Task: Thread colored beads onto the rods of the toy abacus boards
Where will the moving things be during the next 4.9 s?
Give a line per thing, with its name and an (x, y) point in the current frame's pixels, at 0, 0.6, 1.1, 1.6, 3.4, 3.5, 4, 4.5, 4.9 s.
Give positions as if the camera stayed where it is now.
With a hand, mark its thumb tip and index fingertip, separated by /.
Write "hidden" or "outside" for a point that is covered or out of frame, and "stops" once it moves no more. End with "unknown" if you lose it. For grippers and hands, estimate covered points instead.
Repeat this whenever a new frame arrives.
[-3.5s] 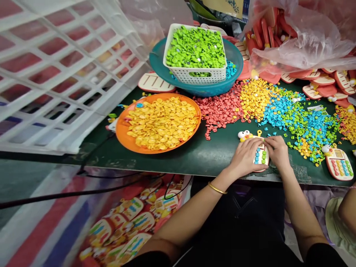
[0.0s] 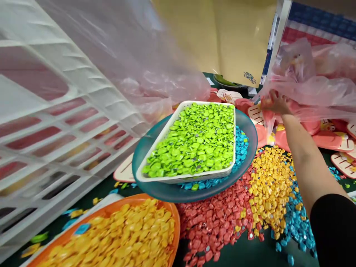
red and cream duck abacus board: hidden hidden hidden hidden (333, 116) (333, 116) (308, 148) (355, 158) outside
translucent plastic bag: (314, 83) (327, 86) (330, 89) outside hidden hidden hidden outside outside
right hand: (267, 106)/(274, 94) (319, 111)/(331, 99) (319, 108)/(323, 109) outside unknown

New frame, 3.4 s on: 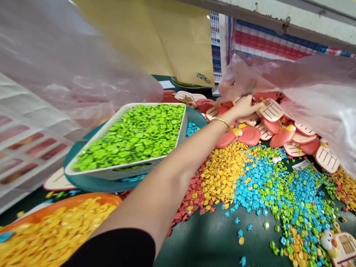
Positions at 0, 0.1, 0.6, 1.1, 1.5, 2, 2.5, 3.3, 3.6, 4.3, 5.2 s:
red and cream duck abacus board: (271, 110) (271, 110) (256, 139) (267, 140) outside outside outside outside outside outside outside
translucent plastic bag: hidden hidden hidden (309, 96) (248, 127) stops
left hand: (263, 105)/(257, 101) (259, 91)/(256, 90) (263, 134)/(262, 124) (265, 144)/(271, 139) outside outside outside outside outside outside outside

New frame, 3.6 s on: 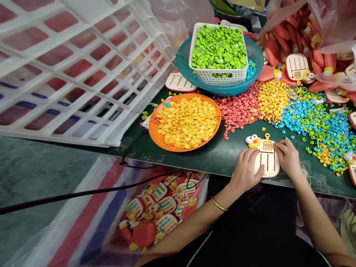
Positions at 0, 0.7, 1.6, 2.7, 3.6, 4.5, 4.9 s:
left hand: (263, 166)/(262, 152) (262, 166)/(263, 152) (264, 167)/(263, 155) (263, 165)/(267, 154) (263, 164)/(268, 152) (268, 167)/(269, 155) (268, 167)/(266, 157)
right hand: (277, 149)/(272, 150) (273, 135)/(271, 137) (250, 127)/(248, 129) (262, 126)/(260, 128) (270, 125)/(267, 128) (270, 116)/(269, 121) (277, 146)/(273, 145)

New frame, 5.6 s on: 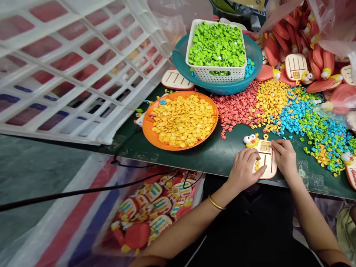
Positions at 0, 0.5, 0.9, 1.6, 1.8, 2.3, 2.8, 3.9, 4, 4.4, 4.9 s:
left hand: (265, 166)/(260, 160) (264, 166)/(262, 154) (263, 165)/(264, 151) (263, 165)/(266, 155) (264, 165)/(267, 155) (268, 162)/(266, 155) (268, 162)/(274, 153) (273, 167)/(275, 154) (273, 167)/(272, 156) (273, 165)/(277, 153) (273, 166)/(273, 153)
right hand: (274, 146)/(268, 143) (257, 133)/(252, 136) (274, 146)/(270, 144) (283, 136)/(279, 136) (276, 143)/(269, 142) (273, 155)/(266, 155) (282, 148)/(276, 144) (279, 147)/(274, 146) (278, 154)/(272, 153) (290, 133)/(286, 134) (279, 150)/(273, 149)

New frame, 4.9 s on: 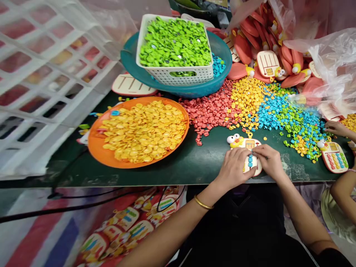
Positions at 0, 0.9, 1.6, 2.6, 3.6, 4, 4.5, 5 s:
left hand: (256, 166)/(255, 153) (261, 165)/(254, 148) (260, 166)/(257, 145) (264, 167)/(260, 144) (263, 168)/(261, 147) (264, 167)/(257, 138) (264, 170)/(261, 146) (265, 154)/(266, 162)
right hand: (260, 149)/(254, 149) (256, 147)/(251, 148) (261, 145)/(256, 142) (257, 144)/(253, 145) (269, 145)/(265, 145) (260, 143)/(253, 140) (263, 150)/(256, 150) (267, 158)/(264, 155)

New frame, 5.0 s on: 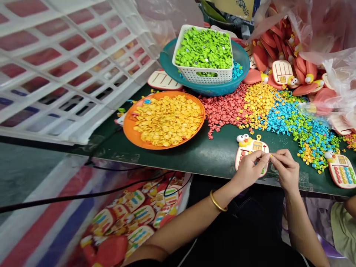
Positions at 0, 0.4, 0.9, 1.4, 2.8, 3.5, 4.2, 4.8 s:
red and cream duck abacus board: (283, 73) (283, 73) (283, 73) (283, 73) (277, 72) (239, 159) (244, 158) (243, 157)
left hand: (269, 154)/(269, 163) (264, 156)/(264, 167) (246, 149)/(240, 137) (248, 155)/(236, 139) unknown
right hand: (271, 159)/(268, 155) (268, 162)/(262, 159) (265, 149)/(261, 148) (267, 150)/(263, 147) (282, 64)/(284, 71) (249, 127)/(250, 130) (251, 154)/(243, 153) (254, 127)/(252, 125)

